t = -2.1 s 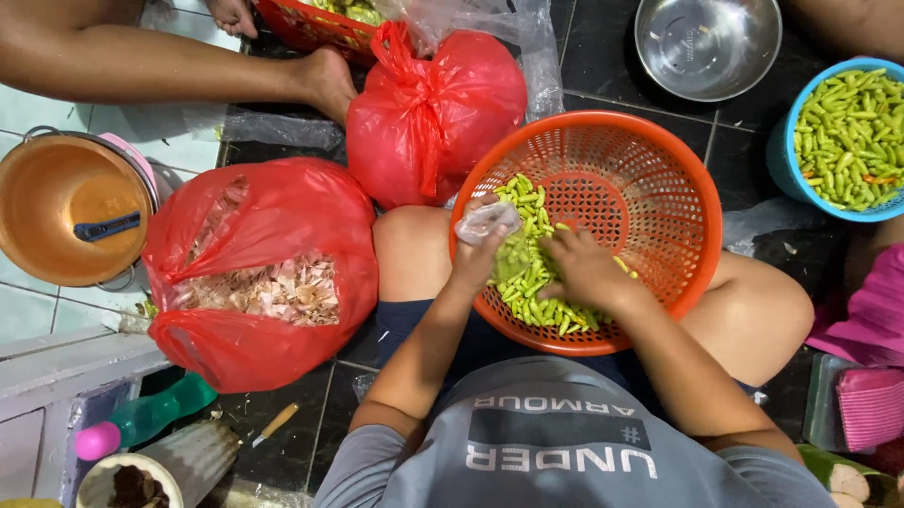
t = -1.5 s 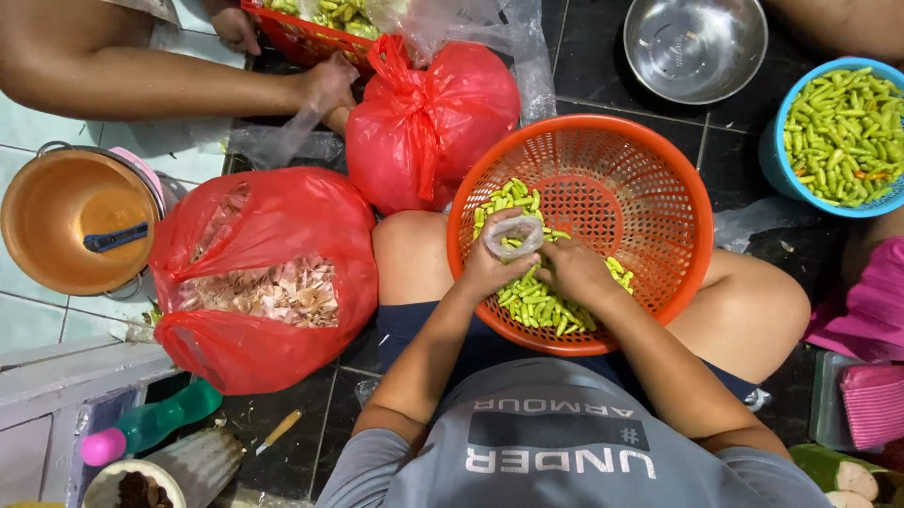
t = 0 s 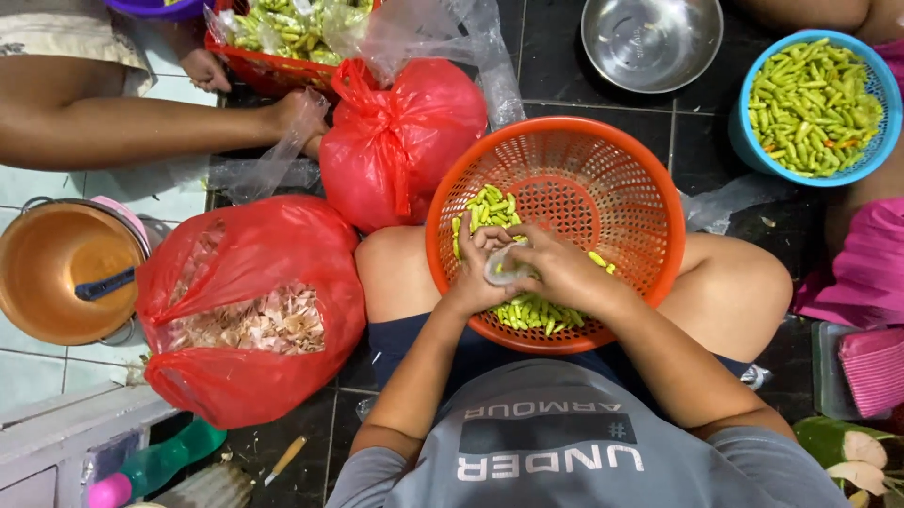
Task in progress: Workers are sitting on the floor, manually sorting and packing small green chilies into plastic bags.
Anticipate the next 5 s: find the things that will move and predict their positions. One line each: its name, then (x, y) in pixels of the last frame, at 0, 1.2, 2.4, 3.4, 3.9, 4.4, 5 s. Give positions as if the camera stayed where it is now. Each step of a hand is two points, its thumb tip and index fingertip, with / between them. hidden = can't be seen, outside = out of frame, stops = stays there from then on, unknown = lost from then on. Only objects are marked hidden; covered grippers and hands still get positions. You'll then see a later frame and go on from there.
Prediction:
small clear plastic bag of chilies: (506, 267) (532, 228) (549, 293) (549, 287) (532, 271) (532, 282) (534, 291)
left hand: (528, 287)/(470, 212) (525, 281)/(521, 252) (493, 242)/(528, 252) (521, 291)/(492, 229) (509, 286)/(473, 226) (518, 283)/(512, 241) (540, 303)/(533, 261)
right hand: (513, 288)/(508, 264) (697, 148)/(730, 116) (500, 268)/(503, 276) (533, 274)/(526, 271) (545, 288)/(533, 259) (528, 278)/(521, 250) (537, 269)/(545, 266)

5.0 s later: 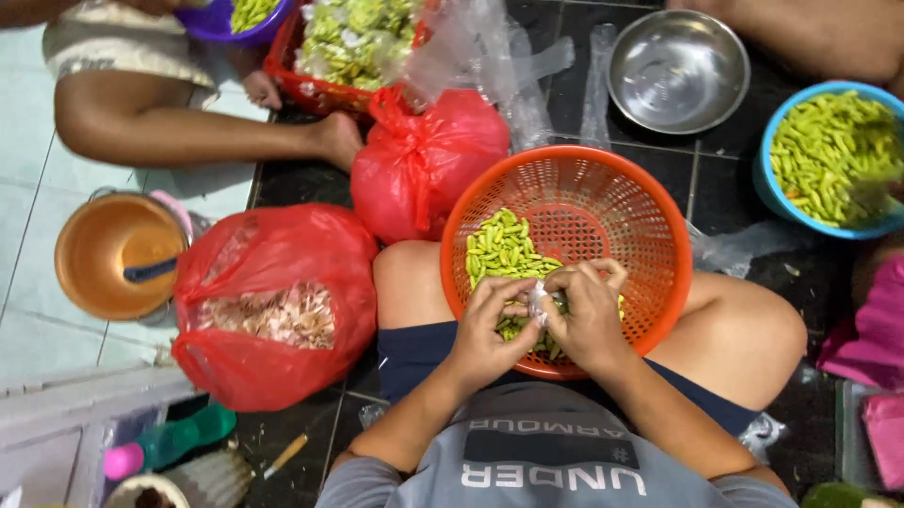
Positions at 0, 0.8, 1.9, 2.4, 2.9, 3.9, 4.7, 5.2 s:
small clear plastic bag of chilies: (538, 310) (559, 287) (573, 290) (568, 288) (574, 287) (519, 80) (542, 124) (531, 126)
light orange plastic bowl: (120, 255) (120, 255) (119, 252) (30, 259) outside (523, 26) (556, 91) (543, 91)
left hand: (542, 323)/(538, 281) (316, 293)/(315, 279) (124, 299)/(134, 296) (62, 310)/(48, 297) (64, 271)/(42, 281) (476, 102)/(468, 105) (515, 124)/(511, 125) (416, 93)/(415, 93)
right hand: (543, 291)/(551, 288) (593, 270)/(604, 258) (591, 286)/(593, 275) (589, 284)/(591, 273) (603, 272)/(603, 260) (657, 245)/(669, 232) (648, 291)/(667, 267) (645, 294)/(659, 273)

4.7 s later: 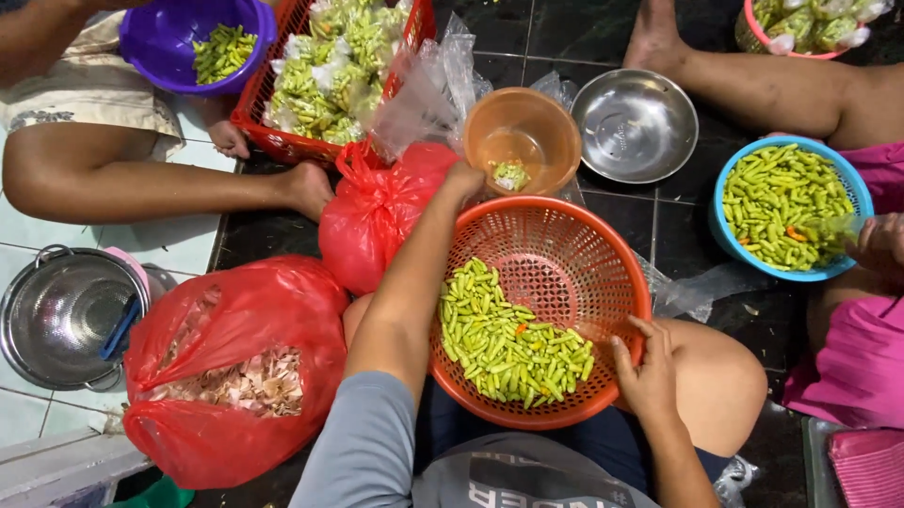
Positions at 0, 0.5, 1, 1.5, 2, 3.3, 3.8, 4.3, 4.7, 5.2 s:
small clear plastic bag of chilies: hidden (404, 120) (523, 272) (490, 332) (487, 313) (499, 335) (503, 341) (508, 353) (499, 347) (442, 314)
left hand: (483, 172)/(480, 172) (383, 142)/(382, 142) (473, 350)/(466, 341) (472, 340)/(467, 323) (476, 341)/(466, 336) (489, 341)/(482, 333) (483, 355)/(483, 332) (510, 369)/(504, 333) (516, 372)/(510, 317) (463, 329)/(437, 281)
right hand: (616, 344)/(634, 320) (614, 347)/(626, 326) (538, 278)/(529, 257) (507, 321)/(487, 313) (521, 339)/(509, 334) (508, 353)/(513, 335) (520, 354)/(523, 318) (523, 364)/(515, 340) (522, 362)/(505, 349) (472, 367)/(489, 302)

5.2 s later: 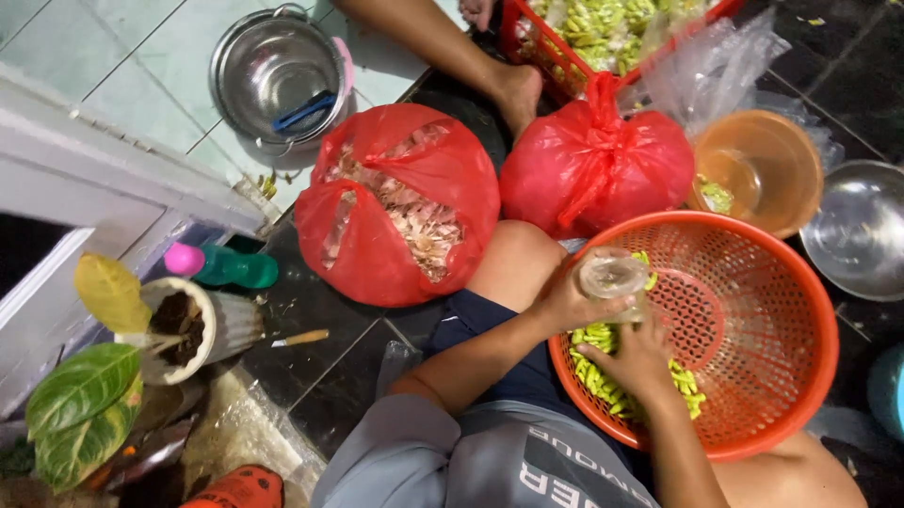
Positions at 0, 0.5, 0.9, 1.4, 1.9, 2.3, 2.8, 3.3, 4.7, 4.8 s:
light orange plastic bowl: (754, 172) (754, 172) (754, 172) (754, 172) (746, 171) (705, 182) (721, 173) stops
small clear plastic bag of chilies: (613, 282) (595, 288) (609, 291) (610, 291) (610, 301) (608, 304) (610, 300) (606, 298) (626, 306) (625, 308)
left hand: (631, 306)/(626, 253) (612, 307)/(605, 262) (623, 306)/(618, 262) (621, 297)/(616, 257) (622, 307)/(619, 268) (614, 314)/(615, 277) (613, 312)/(616, 274) (626, 297)/(622, 274) (634, 324)/(633, 272) (631, 326)/(631, 268)
right hand: (575, 345)/(617, 301) (562, 381)/(593, 315) (561, 361)/(582, 322) (601, 349)/(609, 328) (763, 242)/(761, 232) (702, 221)/(694, 198) (781, 197)/(798, 173) (575, 357)/(613, 333) (645, 319)/(654, 288) (643, 304)/(654, 281)

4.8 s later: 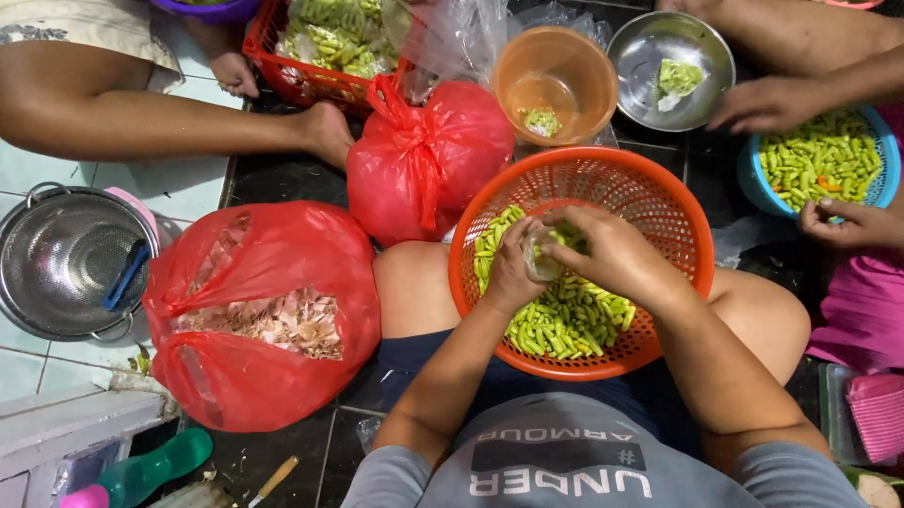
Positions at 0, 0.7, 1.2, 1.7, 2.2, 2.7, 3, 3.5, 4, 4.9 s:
small clear plastic bag of chilies: (545, 255) (532, 248) (535, 247) (533, 250) (541, 251) (540, 254) (547, 242) (560, 258) (599, 215) (541, 261)
left hand: (560, 266)/(528, 218) (561, 256)/(514, 211) (564, 256)/(520, 210) (562, 259)/(521, 212) (565, 267)/(529, 214) (564, 271)/(521, 212) (561, 274)/(532, 214) (554, 288)/(562, 257) (552, 285)/(562, 252) (500, 245)/(527, 255)
right hand: (551, 253)/(549, 225) (576, 275)/(576, 254) (535, 320)/(539, 286) (555, 307)/(553, 292) (600, 261)/(597, 243) (566, 271)/(550, 254) (572, 247)/(572, 243) (570, 256)/(556, 238) (687, 203)/(731, 152) (580, 269)/(553, 276)

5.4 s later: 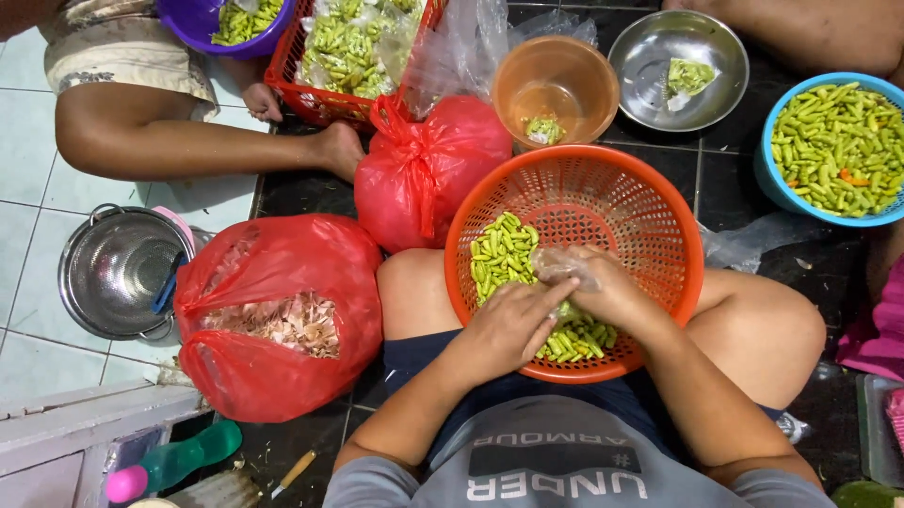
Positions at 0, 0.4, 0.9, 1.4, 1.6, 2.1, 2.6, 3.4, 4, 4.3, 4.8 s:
small clear plastic bag of chilies: (562, 278) (561, 329) (553, 333) (557, 320) (554, 321) (549, 319) (544, 251) (557, 119) stops
empty clear plastic bag: (374, 428) (374, 428) (374, 428) (374, 428) (374, 428) (374, 428) (374, 428) (396, 381) (431, 309) (466, 209) (477, 256)
left hand: (542, 320)/(570, 271) (536, 298)/(523, 251) (548, 321)/(529, 247) (549, 311)/(559, 289) (545, 314)/(554, 287) (533, 312)/(540, 282) (473, 342)/(472, 325) (405, 435)/(360, 416) (420, 307)/(415, 268) (531, 289)/(484, 263) (507, 284)/(510, 274)
right hand: (555, 285)/(547, 265) (547, 313)/(548, 299) (554, 318)/(556, 270) (554, 297)/(560, 293) (552, 300)/(555, 293) (552, 316)/(541, 291) (574, 236)/(588, 220) (583, 88)/(592, 66) (539, 261)/(525, 248) (542, 291)/(541, 275) (541, 286)/(557, 249)

